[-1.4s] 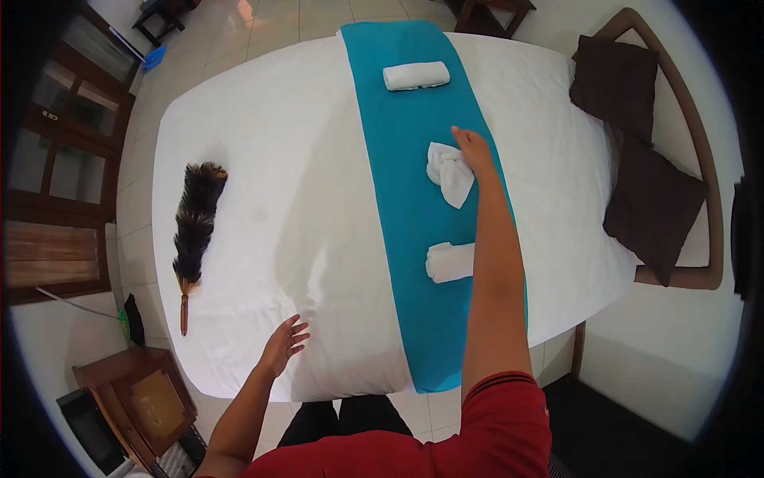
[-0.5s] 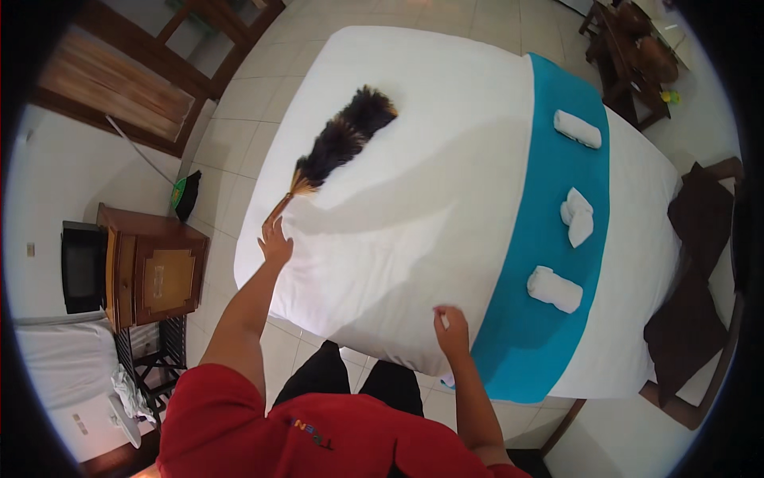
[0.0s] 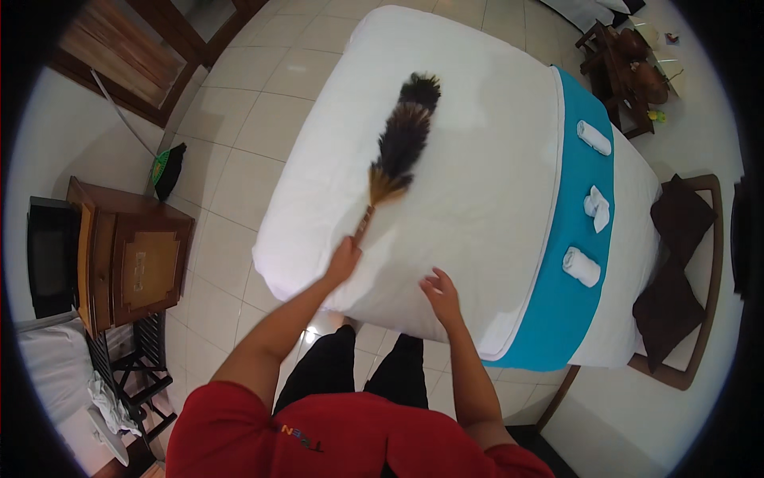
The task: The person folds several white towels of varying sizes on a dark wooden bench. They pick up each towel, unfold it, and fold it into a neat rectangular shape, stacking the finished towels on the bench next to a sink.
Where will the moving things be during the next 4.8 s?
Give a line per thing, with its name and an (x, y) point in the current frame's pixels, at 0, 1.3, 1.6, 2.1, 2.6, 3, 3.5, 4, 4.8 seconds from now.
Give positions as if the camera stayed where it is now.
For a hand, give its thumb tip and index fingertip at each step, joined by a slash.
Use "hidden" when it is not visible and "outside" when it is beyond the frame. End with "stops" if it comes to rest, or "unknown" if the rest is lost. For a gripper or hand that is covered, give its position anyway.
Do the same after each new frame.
feather duster: (398, 153) (341, 140) (229, 298) (64, 265) (73, 260) (75, 271) stops
large white towel: (110, 404) (110, 404) (110, 404) (110, 404) (110, 404) (110, 404) (110, 404) (110, 404) (90, 410)
left hand: (359, 249)/(353, 244) (241, 349)/(241, 344) (246, 367)/(249, 366) (184, 382)/(185, 379) (138, 392)/(140, 387) (128, 397)/(131, 394) (128, 412)/(130, 412) (112, 406)/(105, 405) (83, 421)/(83, 418)
right hand: (425, 281)/(432, 270) (346, 204)/(353, 189) (270, 287)/(269, 279) (89, 286)/(91, 283) (82, 279)/(86, 275) (89, 297)/(95, 298) (104, 386)/(106, 384) (93, 379)/(95, 378) (84, 391)/(79, 383)

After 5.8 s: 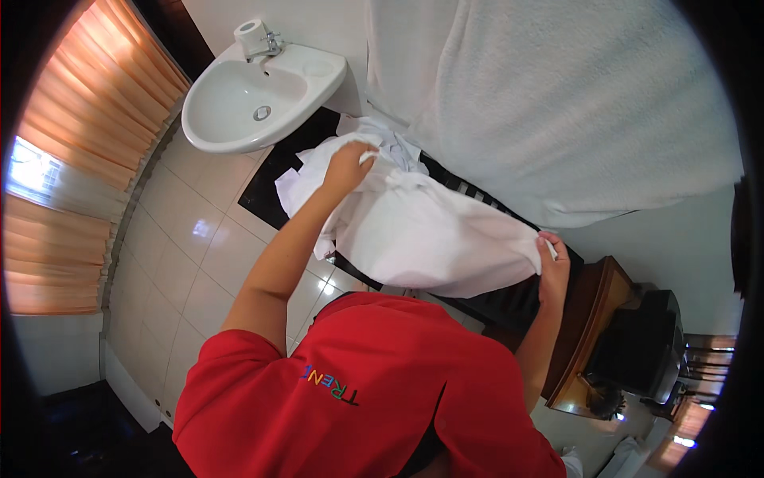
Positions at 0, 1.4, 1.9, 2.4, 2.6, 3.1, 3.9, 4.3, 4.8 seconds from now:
large white towel: (424, 233) (396, 227) (461, 215) (448, 229) (460, 218) (442, 216) (476, 228) (483, 239) (484, 241)
left hand: (374, 160)/(374, 150) (296, 208)/(295, 206) (345, 129)/(344, 129) (438, 200)/(445, 186) (385, 193)/(390, 176) (296, 162)/(295, 153) (389, 275)/(371, 259) (382, 243)/(383, 249) (389, 252)/(378, 255)
right hand: (542, 239)/(541, 236) (497, 247)/(499, 252) (659, 276)/(658, 270) (493, 229)/(494, 217) (555, 211)/(554, 201) (587, 239)/(585, 231) (608, 232)/(606, 226) (612, 245)/(611, 240) (593, 239)/(591, 235)

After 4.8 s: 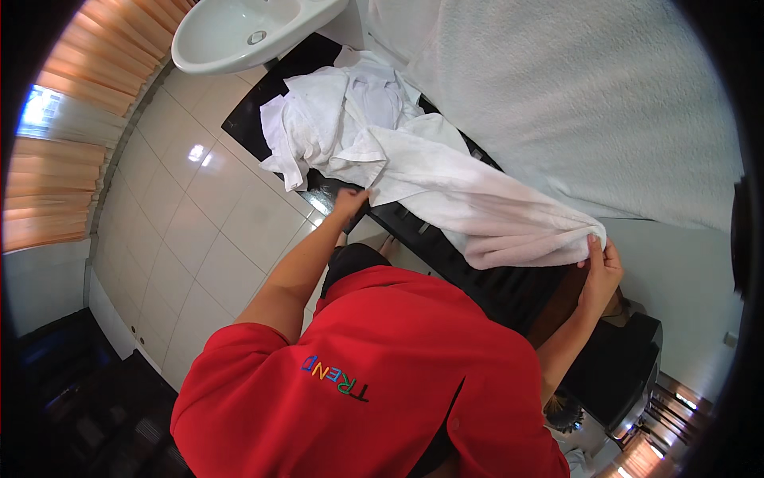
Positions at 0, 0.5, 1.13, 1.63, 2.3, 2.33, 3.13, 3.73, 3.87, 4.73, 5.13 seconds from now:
large white towel: (472, 203) (473, 198) (421, 173) (447, 205) (502, 188) (507, 191) (506, 226) (477, 238) (395, 225) (295, 303) (342, 304)
left hand: (370, 194)/(358, 196) (377, 200)/(377, 209) (314, 99)/(322, 100) (456, 174)/(466, 160) (429, 203)/(437, 190) (423, 199)/(431, 187) (366, 144)/(376, 129) (282, 98)/(284, 81) (143, 112)/(145, 100) (146, 210)/(148, 197) (183, 232)/(188, 229)
right hand: (594, 234)/(593, 229) (586, 236)/(587, 226) (512, 232)/(515, 218) (486, 188)/(484, 173) (648, 182)/(643, 175) (658, 199)/(654, 192) (631, 284)/(628, 279) (620, 326)/(624, 315) (578, 308)/(579, 299) (565, 298)/(566, 288) (603, 321)/(604, 314)

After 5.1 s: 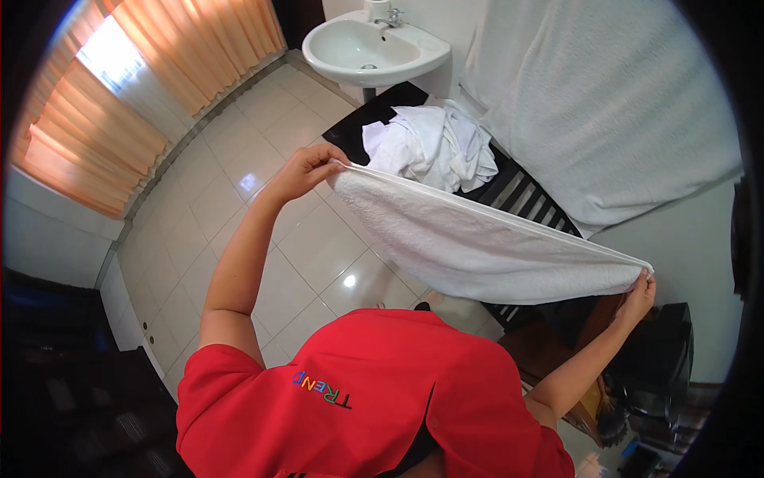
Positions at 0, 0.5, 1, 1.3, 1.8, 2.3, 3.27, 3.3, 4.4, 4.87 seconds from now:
large white towel: (472, 245) (472, 234) (524, 203) (584, 168) (584, 190) (556, 203) (546, 212) (547, 212) (638, 185) (654, 220)
left hand: (336, 166)/(341, 165) (321, 134)/(325, 129) (360, 57)/(363, 51) outside (438, 76)/(438, 72) (547, 167)/(550, 169) (518, 200)/(524, 194) (514, 199)/(520, 194) (656, 140)/(652, 135) (698, 192)/(692, 185)
right hand: (645, 270)/(644, 267) (627, 271)/(625, 269) (684, 276)/(683, 271) (721, 259)/(719, 256) (656, 302)/(656, 300) (587, 200)/(584, 194) (580, 197)/(580, 193) (584, 199)/(584, 194) (700, 226)/(697, 226) (717, 249)/(714, 250)

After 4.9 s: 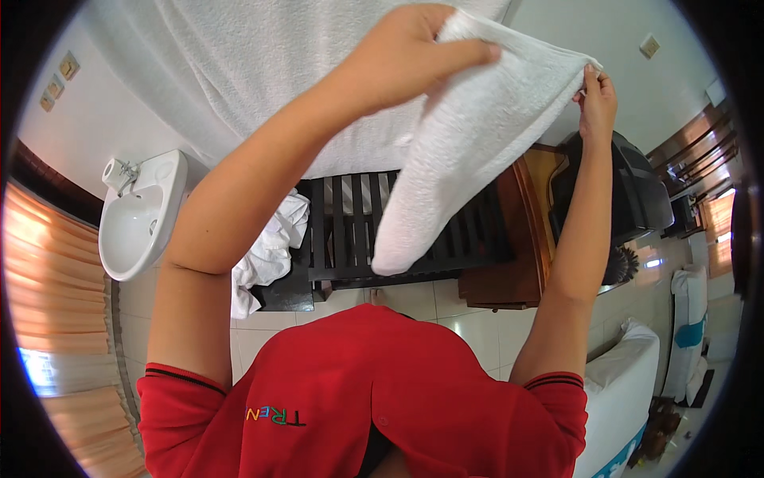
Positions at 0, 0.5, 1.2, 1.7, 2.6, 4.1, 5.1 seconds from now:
large white towel: (472, 131) (451, 173) (349, 242) (352, 241) (352, 247) (399, 236) (367, 239)
left hand: (494, 63)/(480, 55) (407, 226)/(412, 199) (272, 302)/(274, 302) (277, 301)/(275, 301) (274, 292)/(271, 294) (317, 235)/(317, 200) (306, 281)/(298, 255)
right hand: (588, 66)/(583, 68) (464, 59)/(462, 58) (318, 206)/(321, 187) (439, 242)/(454, 237) (428, 224)/(444, 224) (478, 255)/(486, 256) (372, 262)/(379, 235)

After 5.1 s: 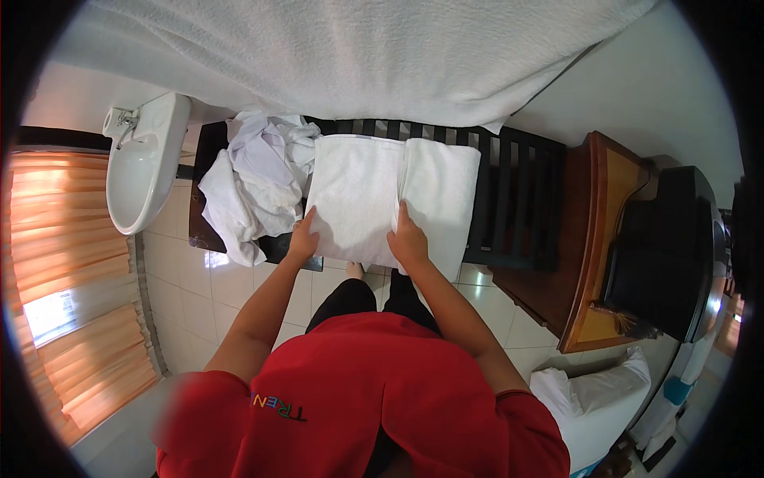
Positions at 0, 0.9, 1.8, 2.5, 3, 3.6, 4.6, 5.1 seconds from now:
large white towel: (394, 201) (392, 196) (375, 195) (387, 203) (516, 200) (544, 184) (461, 209) (461, 209)
white towel: (236, 209) (236, 209) (236, 209) (236, 209) (236, 209) (236, 209) (238, 201) (231, 229)
left hand: (317, 236)/(312, 205) (395, 235)/(390, 202) (361, 224)/(373, 225) (362, 237)/(349, 233) (452, 237)/(446, 219) (460, 260)/(460, 231) (231, 206)/(221, 201) (209, 237)/(212, 229)
right hand: (393, 234)/(407, 202) (457, 207)/(470, 209) (378, 259)/(378, 234) (404, 233)/(420, 226) (503, 236)/(517, 225) (517, 213)/(542, 199) (349, 231)/(353, 217) (235, 241)/(230, 218)

